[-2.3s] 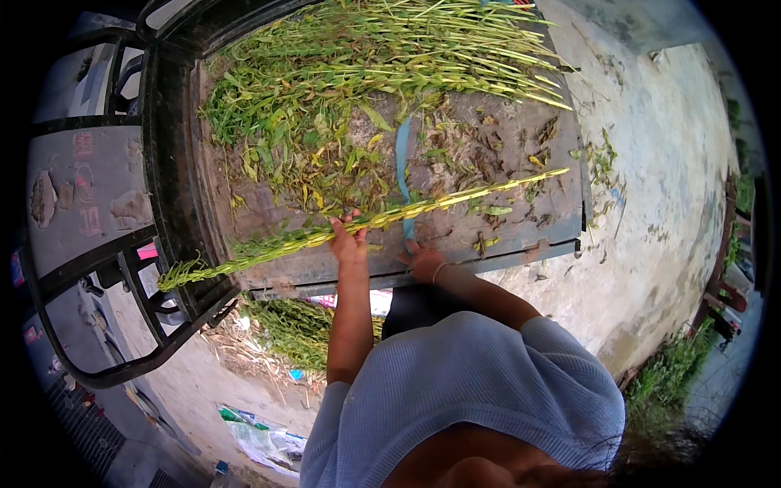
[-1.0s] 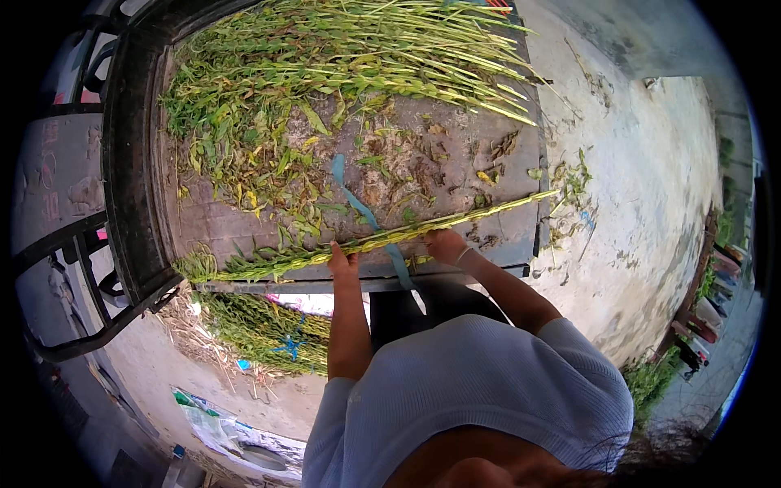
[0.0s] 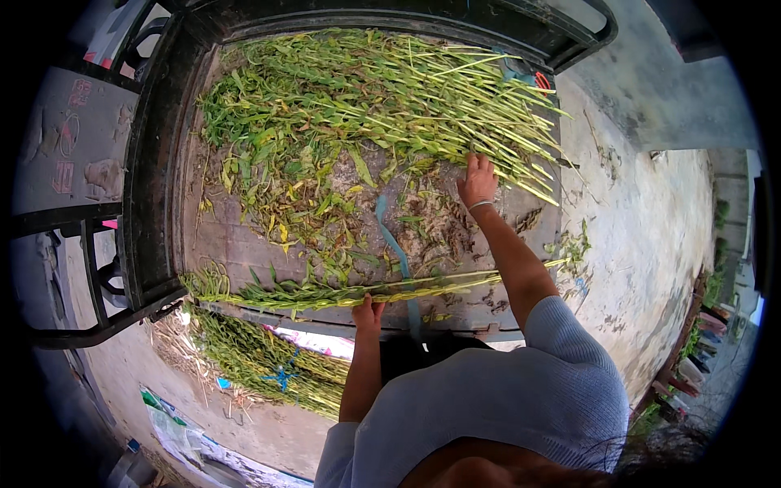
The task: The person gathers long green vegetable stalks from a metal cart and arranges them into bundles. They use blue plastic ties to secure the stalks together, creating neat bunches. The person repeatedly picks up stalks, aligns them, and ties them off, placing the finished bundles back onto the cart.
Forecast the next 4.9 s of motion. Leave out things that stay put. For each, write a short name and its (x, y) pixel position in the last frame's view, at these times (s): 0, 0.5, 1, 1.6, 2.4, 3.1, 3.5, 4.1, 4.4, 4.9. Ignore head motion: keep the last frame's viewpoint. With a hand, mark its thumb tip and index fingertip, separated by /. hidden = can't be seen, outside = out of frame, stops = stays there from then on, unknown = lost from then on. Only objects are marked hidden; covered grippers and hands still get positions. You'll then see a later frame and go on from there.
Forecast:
long green stalk with pods: hidden (443, 150) (456, 246) (496, 282) (492, 293) (481, 294) (452, 303) (416, 301) (429, 306) (429, 306)
left hand: (365, 295)/(369, 294) (357, 303)/(354, 304) (402, 228)/(367, 206) (372, 254)/(372, 247) (432, 270)/(425, 277) (354, 249)/(357, 268) (234, 348)/(250, 356) (295, 350)/(308, 357) (311, 337)/(316, 330) (368, 352)/(374, 349)
right hand: (467, 179)/(471, 159) (513, 205)/(519, 202) (526, 293)/(533, 288) (551, 319)/(559, 303) (552, 333)/(562, 320) (543, 341)/(546, 327) (498, 311)/(499, 295) (484, 288)/(483, 270) (478, 228)/(481, 206) (450, 165)/(458, 131)

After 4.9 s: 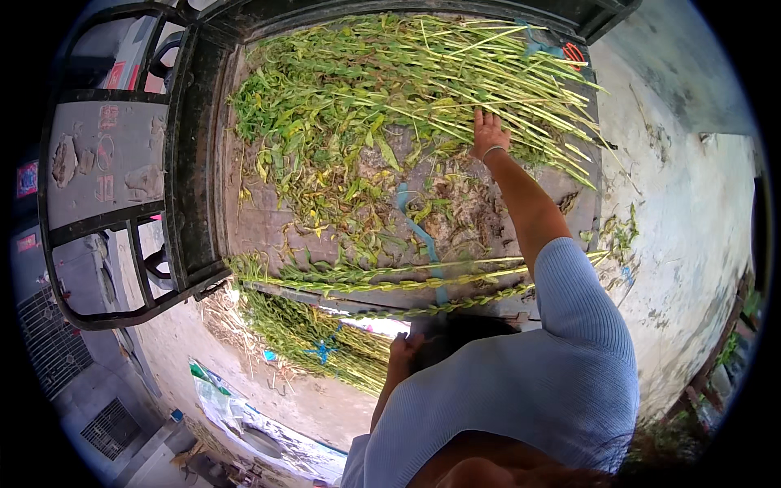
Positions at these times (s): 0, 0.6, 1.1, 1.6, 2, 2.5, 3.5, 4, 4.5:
handful of leafy green stalks: (427, 116) (425, 133) (458, 148) (459, 163) (481, 167) (473, 173) stops
bunch of thin green stalks: hidden hidden hidden hidden hidden (493, 210) (493, 210) (468, 210) (426, 274)
left hand: (399, 331)/(406, 328) (393, 313)/(400, 307) (388, 296)/(393, 288) (375, 298)/(384, 296) (413, 285)/(425, 299) (540, 325)/(540, 308) (428, 312)/(429, 313) (441, 321)/(444, 320) (472, 306)/(478, 308)
right hand: (476, 145)/(481, 108) (481, 171)/(477, 137) (541, 194)/(536, 170) (553, 213)/(552, 208) (542, 251)/(548, 229) (516, 318)/(508, 308) (570, 247)/(569, 243) (553, 259)/(554, 258) (521, 226)/(521, 219)

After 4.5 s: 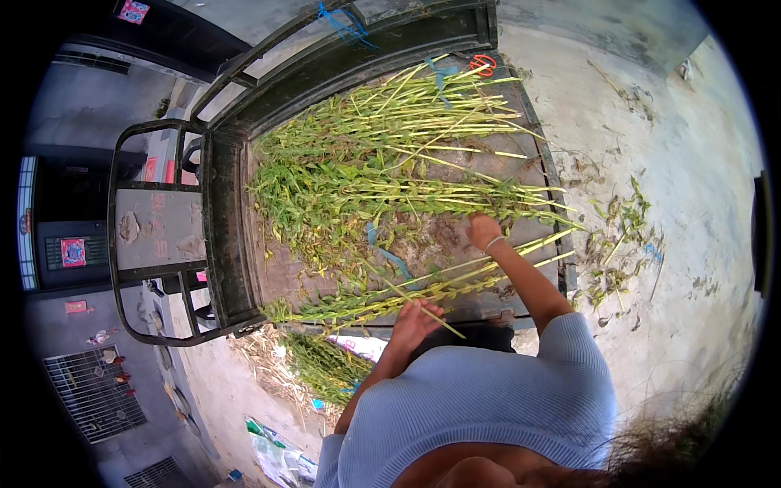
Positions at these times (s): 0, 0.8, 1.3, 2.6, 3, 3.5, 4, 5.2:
bunch of thin green stalks: (390, 284) (364, 286) (427, 306) (469, 269) (471, 284) (478, 263) stops
left hand: (420, 300)/(428, 302) (417, 345)/(417, 337) (473, 348)/(479, 339) (531, 292)/(549, 296) (537, 304)/(553, 305) (535, 273)/(542, 273) (535, 276)/(540, 270) (534, 281)/(546, 271)
right hand: (470, 229)/(471, 224) (491, 277)/(492, 286) (495, 383)/(502, 385) (628, 199)/(631, 196) (533, 222)/(534, 219) (573, 284)/(561, 281) (546, 272)/(539, 264) (554, 279)/(536, 283)

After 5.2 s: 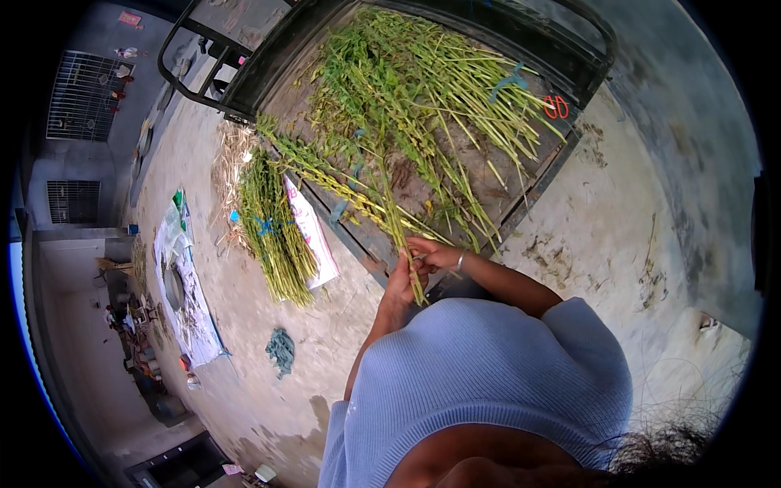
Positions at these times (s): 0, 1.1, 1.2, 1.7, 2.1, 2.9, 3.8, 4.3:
bunch of thin green stalks: (392, 207) (371, 200) (367, 200) (374, 184) (341, 213) (263, 205) (353, 188) (370, 199)
left hand: (402, 248)/(417, 252) (388, 271)/(397, 274) (383, 275)/(391, 279) (392, 304)/(387, 310) (353, 322)/(358, 329) (303, 283)/(316, 285) (426, 270)/(428, 264) (428, 314)/(432, 315)
right hand: (416, 264)/(405, 253) (429, 253)/(427, 250) (424, 253)/(425, 250) (387, 178)/(391, 177) (427, 146)/(427, 151) (421, 252)/(416, 258) (366, 198)/(370, 191) (398, 217)/(403, 213)

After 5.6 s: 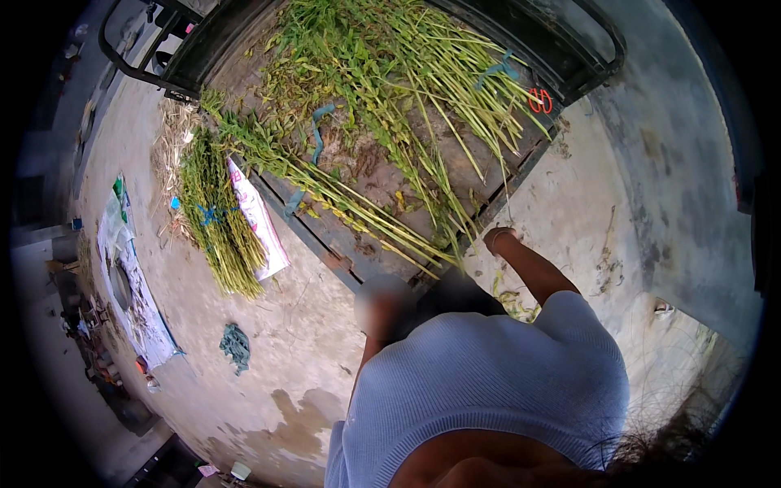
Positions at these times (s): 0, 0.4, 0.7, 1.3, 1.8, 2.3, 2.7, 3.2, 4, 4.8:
bunch of leafy green stalks: hidden hidden (407, 153) (384, 193) (373, 194) (385, 194) (403, 187) (386, 190) (390, 187) (389, 176)
left hand: (395, 293)/(393, 293) (386, 290)/(386, 289) (393, 259)/(400, 261) (405, 245)/(413, 248) (396, 253)/(404, 256) (406, 250)/(412, 251) (417, 239)/(427, 239) (400, 251)/(407, 259) (413, 255)/(414, 258) (395, 265)/(405, 268)
right hand: (494, 247)/(493, 244) (436, 216)/(440, 203) (442, 226)/(442, 221) (453, 193)/(455, 176) (532, 281)/(534, 280) (448, 257)/(455, 253) (437, 275)/(441, 280) (447, 249)/(454, 258) (387, 196)/(394, 189) (443, 152)/(444, 162)

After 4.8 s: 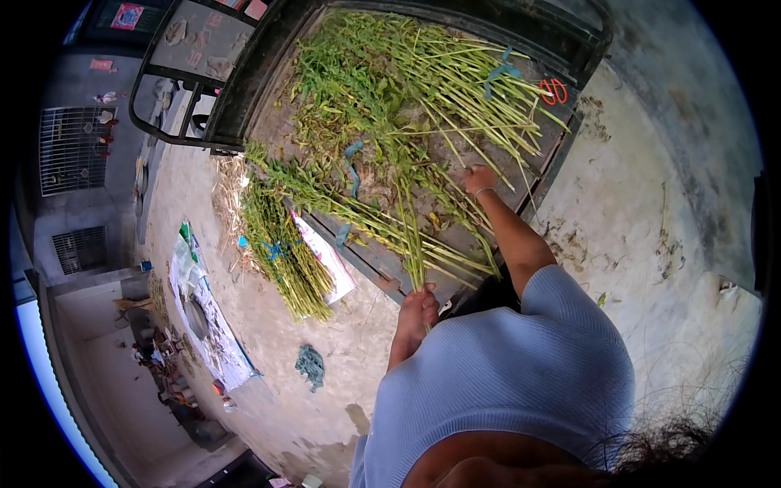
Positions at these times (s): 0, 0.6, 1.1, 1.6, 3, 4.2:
bunch of leafy green stalks: (405, 207) (405, 203) (403, 199) (388, 199) (393, 217) (398, 215)
left hand: (421, 287)/(432, 288) (419, 289)/(432, 297) (419, 302)/(427, 312) (411, 312)/(416, 321) (420, 302)/(423, 304) (428, 297)/(430, 301)
right hand: (464, 169)/(466, 178) (437, 192)/(437, 197) (409, 154)/(418, 164) (537, 271)/(545, 266) (414, 271)/(415, 274) (486, 261)/(496, 257)

